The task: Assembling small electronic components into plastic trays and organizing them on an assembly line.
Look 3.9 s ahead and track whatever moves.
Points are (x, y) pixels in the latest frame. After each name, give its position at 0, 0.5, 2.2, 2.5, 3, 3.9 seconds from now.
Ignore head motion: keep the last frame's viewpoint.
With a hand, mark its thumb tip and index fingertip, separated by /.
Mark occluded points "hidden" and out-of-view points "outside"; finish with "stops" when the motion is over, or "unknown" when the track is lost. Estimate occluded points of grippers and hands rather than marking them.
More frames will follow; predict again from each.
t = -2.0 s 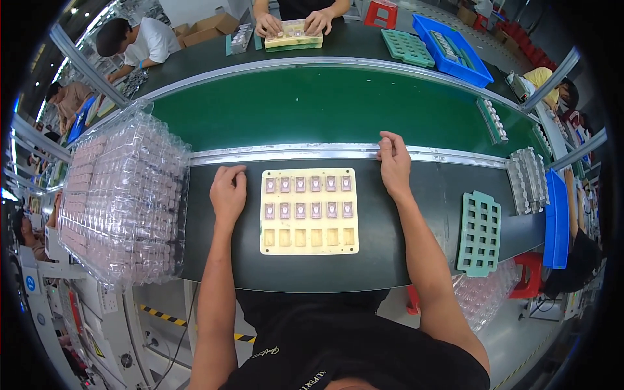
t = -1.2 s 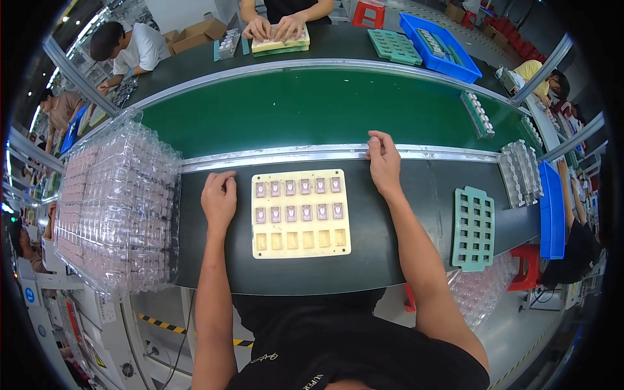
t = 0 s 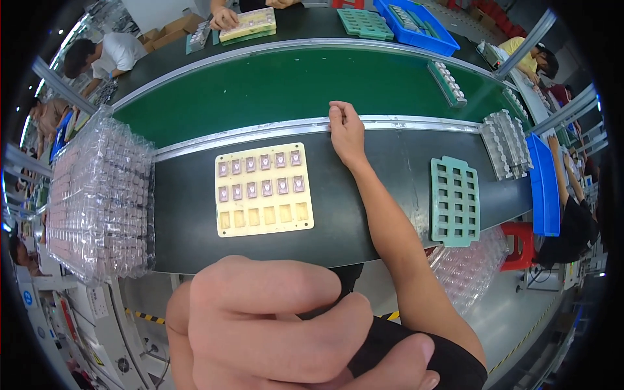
left hand: (424, 349)/(447, 336) (426, 381)/(502, 369) (54, 226)/(54, 221) (59, 213)/(60, 205) (58, 221)/(60, 217) (46, 254)/(45, 250)
right hand: (330, 106)/(328, 106) (329, 104)/(325, 103) (357, 101)/(359, 98) (355, 102)/(356, 100) (358, 102)/(358, 99) (342, 104)/(342, 102)

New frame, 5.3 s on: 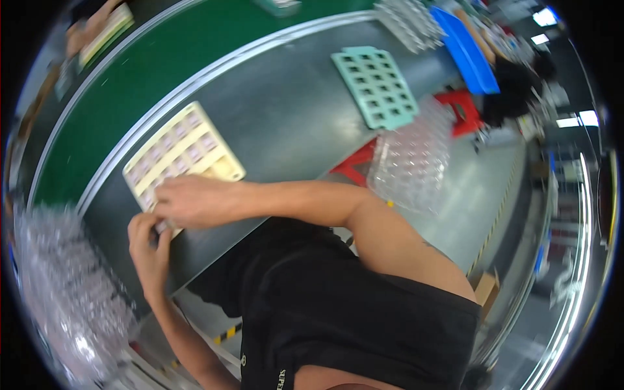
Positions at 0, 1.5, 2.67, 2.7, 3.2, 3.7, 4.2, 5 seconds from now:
small pink component: hidden hidden hidden hidden (62, 221) (202, 186) (196, 188) (196, 188)
left hand: (165, 231)/(158, 219) (173, 211)/(166, 198) (173, 205)/(167, 195) (173, 205)/(168, 195) (165, 219)/(161, 209) stops

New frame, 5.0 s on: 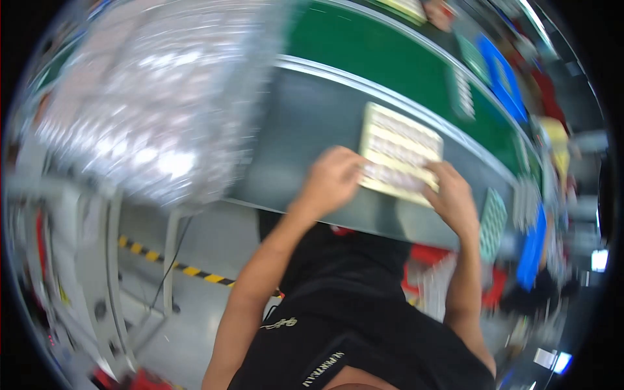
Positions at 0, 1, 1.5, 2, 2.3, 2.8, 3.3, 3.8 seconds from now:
small pink component: hidden hidden (264, 17) (427, 191) (430, 192) stops
left hand: (355, 169)/(360, 161) (361, 156)/(363, 152) (349, 161)/(353, 153) (388, 183)/(398, 172) (407, 194)/(419, 182) (401, 190)/(411, 176) (358, 182)/(365, 159) (377, 182)/(383, 167)
right hand: (426, 184)/(426, 167) (106, 68)/(114, 51) (284, 5)/(303, 9) (429, 187)/(432, 183) (423, 198)/(428, 183) (422, 197)/(429, 178) (400, 189)/(404, 173) (434, 206)/(441, 195)

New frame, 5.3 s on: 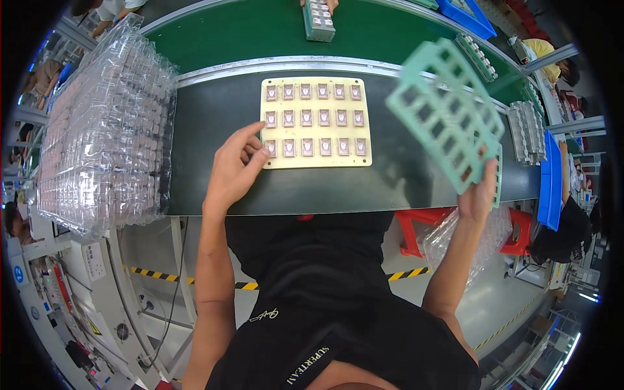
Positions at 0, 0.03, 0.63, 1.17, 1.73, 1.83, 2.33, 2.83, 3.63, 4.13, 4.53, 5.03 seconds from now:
yellow slotted tray: (315, 122) (315, 122) (315, 122) (315, 122) hidden hidden hidden hidden (279, 36) (251, 25) stops
green grid cover plate: (446, 114) (431, 111) (312, 118) (310, 120) (311, 121) (311, 121) (307, 119) (287, 79) (273, 25) (247, 15) stops
small pink component: (271, 148) (271, 148) (271, 148) (271, 148) (271, 148) (271, 148) (267, 149) (241, 91) (243, 42) (217, 35) stops
small pink component: (289, 147) (289, 147) (289, 147) (289, 147) (289, 147) (289, 147) (285, 147) (251, 78) (257, 38) (230, 30) stops
small pink component: (307, 147) (307, 147) (307, 147) (307, 147) (307, 147) (307, 147) (302, 145) (259, 65) (270, 34) (244, 25) stops
small pink component: (326, 146) (326, 146) (326, 146) (326, 146) (326, 146) (326, 146) (321, 143) (269, 54) (284, 31) (257, 21) stops
small pink component: (343, 146) (343, 146) (343, 146) (343, 146) (343, 146) (343, 146) (340, 141) (278, 43) (297, 27) (270, 17) stops
small pink component: (361, 146) (361, 146) (361, 146) (361, 146) (361, 146) (361, 146) (358, 140) (287, 33) (310, 25) (284, 14) stops
left hand: (264, 151)/(263, 129) (259, 146)/(257, 125) (246, 128)/(245, 112) (248, 134)/(245, 115) (252, 136)/(252, 123) (253, 140)/(252, 127) (252, 140)/(250, 124) (213, 162)/(207, 148) (218, 164)/(215, 150) (220, 160)/(218, 148) (224, 159)/(224, 151) (216, 160)/(219, 156)
right hand: (495, 161)/(482, 146) (485, 151)/(469, 138) (379, 108)/(369, 104) (373, 112)/(367, 106) (372, 118)/(374, 111) (372, 123)/(375, 115) (366, 114)/(360, 120) (320, 43)/(318, 51) (318, 17)/(318, 24) (306, 33)/(309, 37) (262, 52)/(268, 56) (243, 50)/(248, 54)

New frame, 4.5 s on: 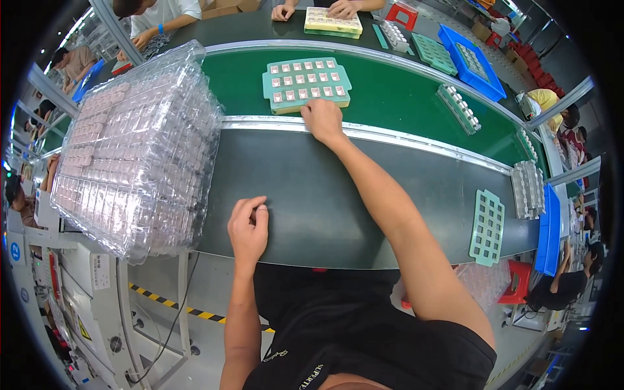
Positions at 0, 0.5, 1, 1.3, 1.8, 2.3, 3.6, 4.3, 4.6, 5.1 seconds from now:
clear blister tray of pink components: (96, 141) (96, 141) (96, 141) (96, 141) (96, 141) (96, 141) (96, 141) (96, 141) (96, 141) (95, 183)
left hand: (261, 207)/(262, 199) (253, 205)/(256, 202) (248, 205)/(251, 201) (274, 203)/(276, 200) (277, 202)/(277, 198) (254, 204)/(257, 198) (267, 215)/(269, 208) (210, 260)/(212, 247) (206, 273)/(207, 262) (201, 271)/(205, 260)
right hand: (304, 108)/(308, 112) (287, 103)/(289, 107) (389, 133)/(386, 129) (442, 152)/(441, 146) (436, 155)/(434, 149) (421, 149)/(418, 146) (429, 148)/(427, 143) (303, 156)/(292, 153) (181, 155)/(180, 166) (178, 133)/(184, 138)

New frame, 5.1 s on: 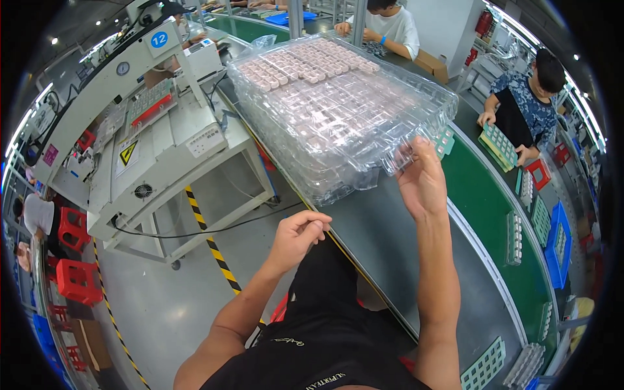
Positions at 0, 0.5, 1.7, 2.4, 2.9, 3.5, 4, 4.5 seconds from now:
clear blister tray of pink components: (341, 97) (377, 135) (415, 187) (454, 252) (431, 266) (426, 262) stops
left hand: (319, 222)/(329, 218) (234, 80)/(240, 75) (331, 83)/(321, 87) (395, 130)/(387, 125) (375, 185)/(369, 182) (360, 193)/(366, 182) (340, 187)/(346, 186) (320, 176)/(323, 181)
right hand: (418, 138)/(416, 143) (479, 204)/(473, 204) (514, 284)/(511, 277) (506, 340)/(507, 332) (473, 337)/(472, 334) (486, 310)/(493, 307) (498, 213)/(516, 213) (529, 316)/(548, 308)

